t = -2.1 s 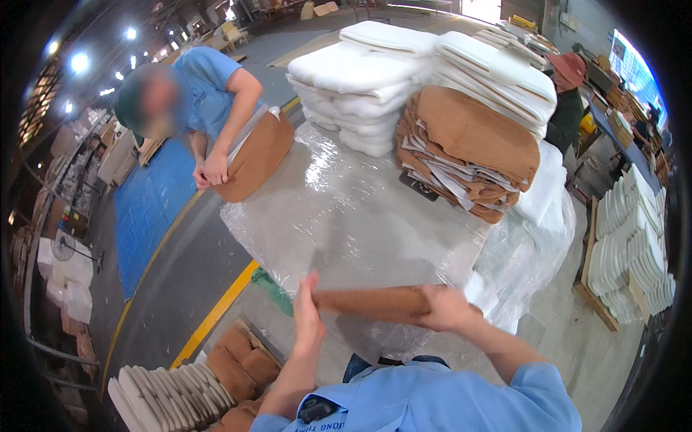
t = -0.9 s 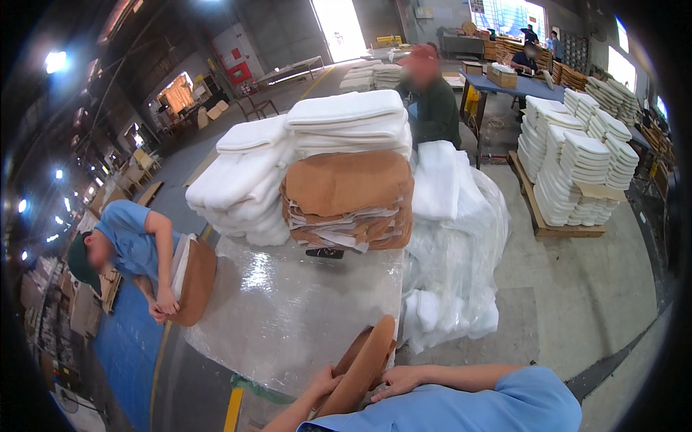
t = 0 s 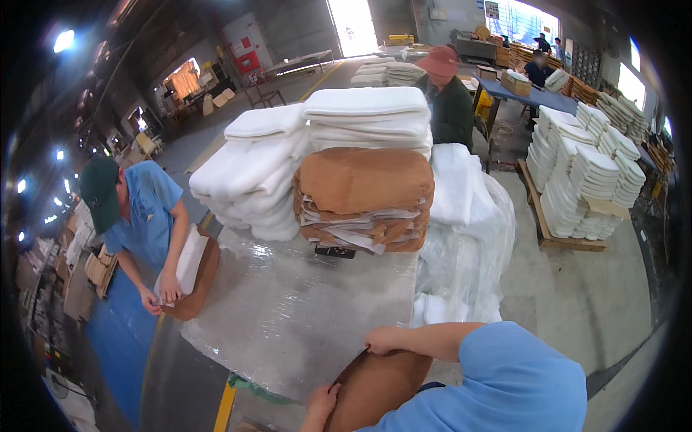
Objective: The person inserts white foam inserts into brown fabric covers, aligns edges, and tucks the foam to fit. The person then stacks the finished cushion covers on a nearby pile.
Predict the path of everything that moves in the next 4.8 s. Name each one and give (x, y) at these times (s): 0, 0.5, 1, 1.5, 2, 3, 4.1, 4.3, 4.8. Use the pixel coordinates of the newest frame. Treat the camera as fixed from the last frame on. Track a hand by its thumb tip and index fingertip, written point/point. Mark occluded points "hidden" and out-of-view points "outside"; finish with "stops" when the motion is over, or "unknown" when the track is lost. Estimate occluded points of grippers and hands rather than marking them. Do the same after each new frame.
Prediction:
brown fabric-covered cushion: (376, 387) (383, 389) (379, 392) (384, 397) (376, 391) (349, 346) (353, 368) (361, 355) (361, 353)
left hand: (340, 384)/(334, 387) (339, 379)/(336, 385) (341, 417)/(325, 421) (334, 413)/(333, 424) (313, 399)/(315, 408) (291, 375)/(296, 376) (289, 354)/(286, 362) (305, 382)/(294, 384) (320, 372)/(302, 362)
right hand: (369, 353)/(370, 349) (372, 346)/(373, 345) (403, 360)/(424, 330) (402, 349)/(423, 341) (386, 334)/(409, 322) (321, 366)/(321, 334) (332, 370)/(322, 349) (349, 371)/(337, 355) (361, 323)/(357, 307)

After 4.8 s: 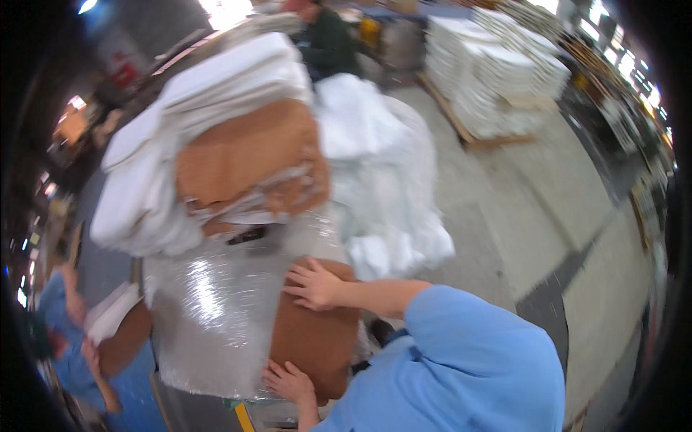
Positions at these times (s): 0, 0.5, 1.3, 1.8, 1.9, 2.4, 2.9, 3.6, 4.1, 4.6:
brown fabric-covered cushion: (314, 329) (313, 332) (314, 336) (272, 326) (271, 329) (287, 339) (315, 348) (291, 333) (295, 331) (294, 341)
left hand: (288, 364)/(267, 361) (314, 361)/(290, 347) (284, 384)/(270, 385) (215, 387)/(224, 373) (215, 395)/(223, 378) (251, 413)/(251, 393) (282, 413)/(281, 403) (270, 384)/(266, 379) (269, 385)/(265, 380) (273, 387)/(274, 385)
right hand: (297, 303)/(285, 288) (294, 305)/(281, 289) (307, 290)/(301, 268) (305, 244)/(308, 250) (315, 243)/(312, 254) (319, 242)/(317, 257) (341, 269)/(338, 278) (295, 301)/(284, 273) (309, 373)/(284, 347) (275, 300)/(262, 277)

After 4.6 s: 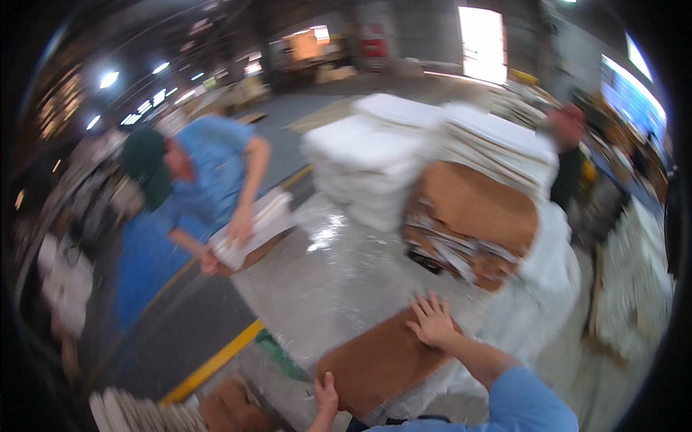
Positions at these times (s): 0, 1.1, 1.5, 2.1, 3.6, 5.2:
brown fabric-covered cushion: (384, 360) (396, 354) (392, 356) (402, 353) (393, 357) (386, 407)
left hand: (326, 371)/(321, 370) (385, 370)/(373, 347) (391, 383)/(383, 360) (390, 380)/(385, 353) (302, 336)/(314, 335) (376, 384)/(371, 377)
right hand: (407, 323)/(414, 300) (414, 335)/(421, 310) (412, 342)/(416, 317) (387, 368)/(392, 343) (466, 344)/(453, 347) (426, 382)/(433, 379)

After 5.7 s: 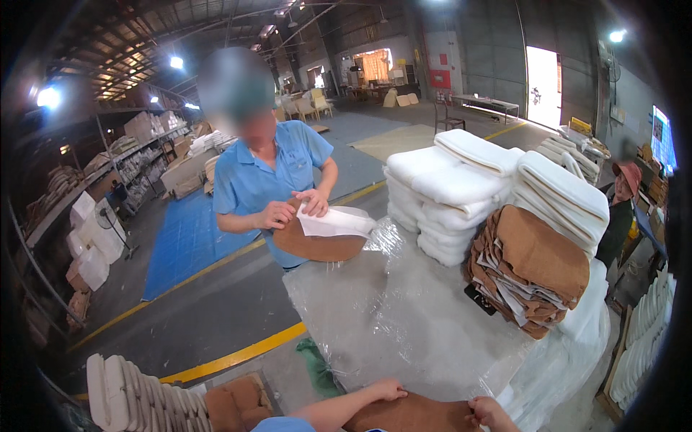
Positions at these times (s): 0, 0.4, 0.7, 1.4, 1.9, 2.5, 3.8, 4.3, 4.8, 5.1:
brown fabric-covered cushion: (416, 417) (409, 426) (411, 428) (406, 429) outside (425, 416) (478, 366) (451, 413) (443, 425) (439, 424)
left hand: (404, 397)/(395, 397) (403, 392)/(394, 395) (400, 393)/(391, 394) (372, 405)/(357, 402) (361, 402)/(335, 405) (347, 382)/(357, 388) (473, 350)/(481, 363) (449, 410)/(445, 413) (453, 407)/(443, 408) (455, 407)/(443, 407)
right hand: (460, 402)/(457, 406) (466, 403)/(460, 409) (463, 399)/(459, 404) (465, 428)/(483, 424) (464, 422)/(478, 421) (498, 422)/(485, 420) (488, 405)/(498, 383) (459, 419)/(462, 414) (453, 430)/(453, 426) (464, 431)/(461, 424)

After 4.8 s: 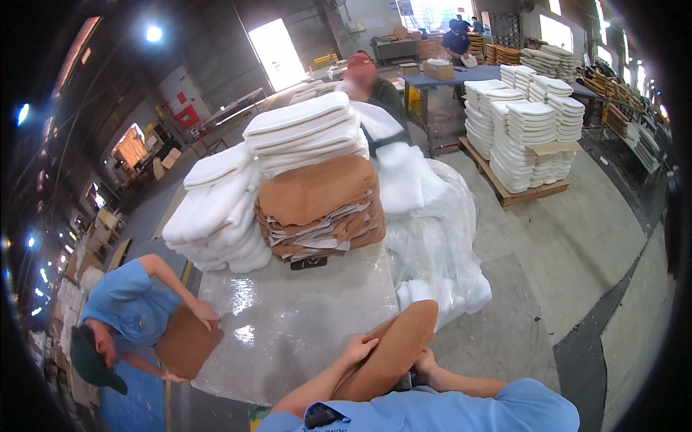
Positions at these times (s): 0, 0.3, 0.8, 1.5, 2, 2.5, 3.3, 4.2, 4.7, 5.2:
brown fabric-covered cushion: (391, 352) (391, 354) (400, 355) (402, 359) (407, 365) (400, 369) (382, 371) (381, 368) (377, 365) (374, 370)
left hand: (378, 337)/(375, 344) (382, 335)/(376, 342) (382, 325)/(378, 330) (388, 323)/(382, 329) (400, 320)/(393, 329) (386, 343)/(377, 343) (339, 370)/(331, 373) (331, 370)/(326, 377) (365, 388)/(359, 377) (353, 377)/(350, 371)
right hand: (404, 347)/(403, 344) (414, 338)/(407, 336) (428, 341)/(421, 340) (422, 333)/(414, 333) (407, 320)/(400, 322) (412, 328)/(404, 332) (398, 329)/(407, 320) (392, 316)/(397, 319) (386, 372)/(382, 364) (378, 358)/(381, 351)

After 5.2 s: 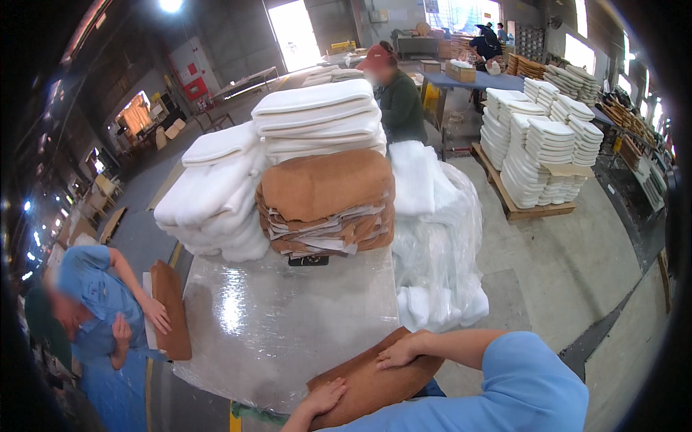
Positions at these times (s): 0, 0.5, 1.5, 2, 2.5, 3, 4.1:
brown fabric-covered cushion: (371, 380) (379, 377) (337, 341) (339, 339) (338, 343) (346, 350) (347, 346)
left hand: (348, 386)/(345, 377) (324, 390)/(316, 396) unknown
right hand: (377, 370)/(379, 360) (409, 345)/(423, 336) (382, 356)/(388, 351) (381, 361)/(389, 364) (404, 359)/(414, 364) (301, 319)/(288, 301) (386, 359)/(369, 355)

